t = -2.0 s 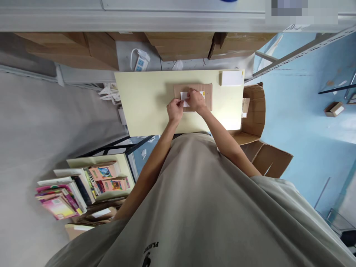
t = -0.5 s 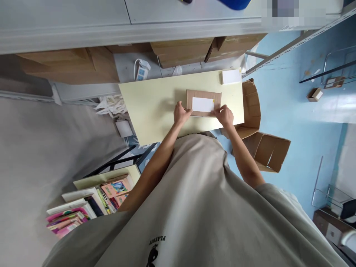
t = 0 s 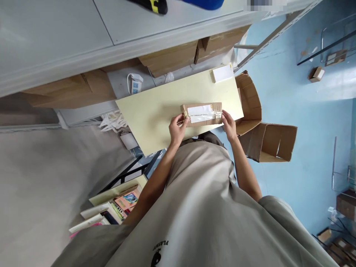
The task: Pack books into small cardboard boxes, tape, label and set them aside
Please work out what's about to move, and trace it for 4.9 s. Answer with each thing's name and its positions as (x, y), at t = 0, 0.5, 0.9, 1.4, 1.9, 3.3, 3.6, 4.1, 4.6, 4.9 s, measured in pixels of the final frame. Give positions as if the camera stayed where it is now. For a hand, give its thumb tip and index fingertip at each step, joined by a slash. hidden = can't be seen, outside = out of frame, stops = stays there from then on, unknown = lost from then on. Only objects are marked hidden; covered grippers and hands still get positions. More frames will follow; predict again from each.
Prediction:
small labeled cardboard box: (202, 113) (201, 118) (243, 105) (260, 108) (247, 89) hidden hidden hidden hidden hidden
left hand: (188, 119)/(184, 115) (190, 117)/(186, 119) (235, 110)/(230, 107) (258, 105)/(257, 100) (237, 99)/(235, 94) (162, 213)/(150, 215) (151, 234)/(141, 238) (118, 254)/(116, 251) (109, 255)/(110, 249) (111, 243)/(104, 246)
right hand: (221, 116)/(219, 110) (220, 117)/(215, 114) (264, 105)/(256, 102) (270, 113)/(263, 114) (252, 103)/(245, 103) (139, 210)/(140, 198) (115, 242)/(121, 227) (88, 254)/(98, 238) (90, 248)/(91, 235) (94, 237)/(92, 230)

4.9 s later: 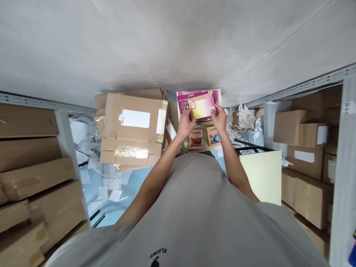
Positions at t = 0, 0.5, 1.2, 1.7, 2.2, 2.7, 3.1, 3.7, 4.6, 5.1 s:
small pink and yellow books: (201, 107) (200, 108) (201, 144) (197, 140) (197, 140) (197, 140) (197, 140) hidden hidden hidden
purple book with cartoon dolls: (190, 99) (190, 99) (190, 99) (190, 99) (199, 118) (202, 105) (197, 107) (205, 139) (203, 106) (210, 109)
pink book with green title oval: hidden hidden hidden hidden hidden hidden (214, 106) (214, 106) (200, 107) (207, 123)
pale pink book with blue picture: hidden hidden hidden hidden (202, 99) hidden hidden (204, 127) (203, 140) (203, 140)
left hand: (196, 117)/(193, 108) (195, 120)/(191, 113) (194, 138)/(192, 137) (188, 126)/(186, 122) (185, 126)/(181, 123) (189, 110)/(184, 105) (185, 118)/(180, 113) (195, 147)/(192, 144) (193, 118)/(191, 116) (190, 115)/(185, 112)
right hand: (210, 109)/(212, 105) (207, 111)/(210, 106) (202, 149)/(204, 146) (210, 130)/(209, 130) (215, 124)/(216, 123) (215, 109)/(217, 109) (211, 109)/(211, 109) (215, 140)/(218, 141) (213, 111)/(215, 110) (223, 111)/(224, 106)

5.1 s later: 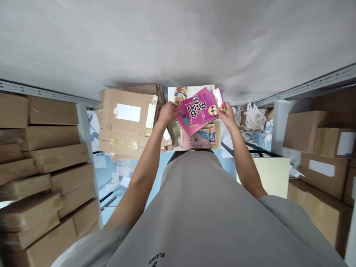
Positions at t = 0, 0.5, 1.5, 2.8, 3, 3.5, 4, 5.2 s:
purple book with cartoon dolls: (202, 107) (213, 104) (193, 88) (193, 88) (193, 88) (209, 88) (254, 128) (296, 264)
pink book with green title oval: (186, 121) (169, 107) (149, 113) (180, 114) (196, 99) (187, 99) (191, 96) (191, 96)
left hand: (182, 111)/(177, 108) (150, 112)/(151, 111) (133, 125)/(132, 116) (162, 99)/(164, 102) (183, 96)/(179, 98) (172, 102)/(169, 100) (198, 112)/(194, 108) (273, 246)/(270, 226)
right hand: (214, 109)/(218, 104) (224, 108)/(227, 103) (165, 115)/(170, 114) (202, 110)/(206, 108) (213, 94)/(212, 98) (214, 90)/(215, 95) (263, 141)/(261, 137) (270, 256)/(274, 245)

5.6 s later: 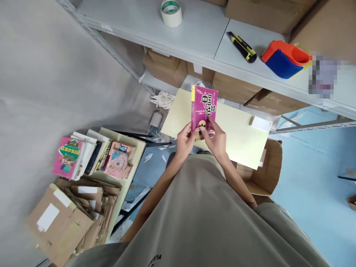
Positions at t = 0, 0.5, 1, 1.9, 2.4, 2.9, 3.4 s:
purple book with cartoon dolls: (204, 111) (223, 112) (222, 106) (218, 111) (216, 120) (218, 119) (214, 114)
left hand: (200, 129)/(199, 122) (205, 117)/(205, 114) (219, 118)/(216, 114) (206, 117)/(202, 112) (203, 115)/(201, 113) (204, 120)/(202, 113) (198, 109)/(196, 119)
right hand: (202, 127)/(206, 117) (228, 116)/(224, 115) (223, 115)/(224, 110) (229, 117)/(222, 114) (228, 123)/(226, 116) (233, 123)/(228, 118) (230, 120)/(222, 128)

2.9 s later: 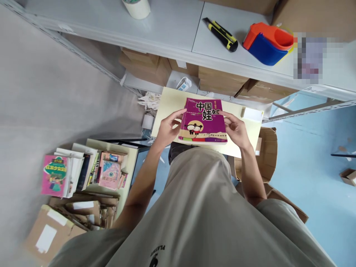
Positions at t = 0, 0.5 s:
purple book with cartoon dolls: (204, 120) (199, 114)
left hand: (188, 122)/(187, 114) (181, 111)/(182, 121)
right hand: (220, 122)/(215, 116) (215, 120)/(211, 128)

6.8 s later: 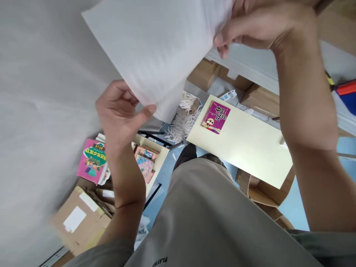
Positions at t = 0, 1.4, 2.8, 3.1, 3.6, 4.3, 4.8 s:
purple book with cartoon dolls: (216, 117) (216, 117) hidden (226, 109) (253, 138) (252, 148) (250, 146)
white foam wrapping sheet: (161, 48) (231, 141) (236, 143) (235, 144) (260, 154) (230, 140) (228, 140)
left hand: (158, 113)/(142, 91) (248, 157)/(250, 155) unknown
right hand: (213, 47)/(217, 45) (260, 160)/(258, 153) (217, 132)/(219, 135) (216, 131)/(218, 134) (258, 144)/(243, 145) (271, 158)/(267, 158) (264, 156)/(259, 157)

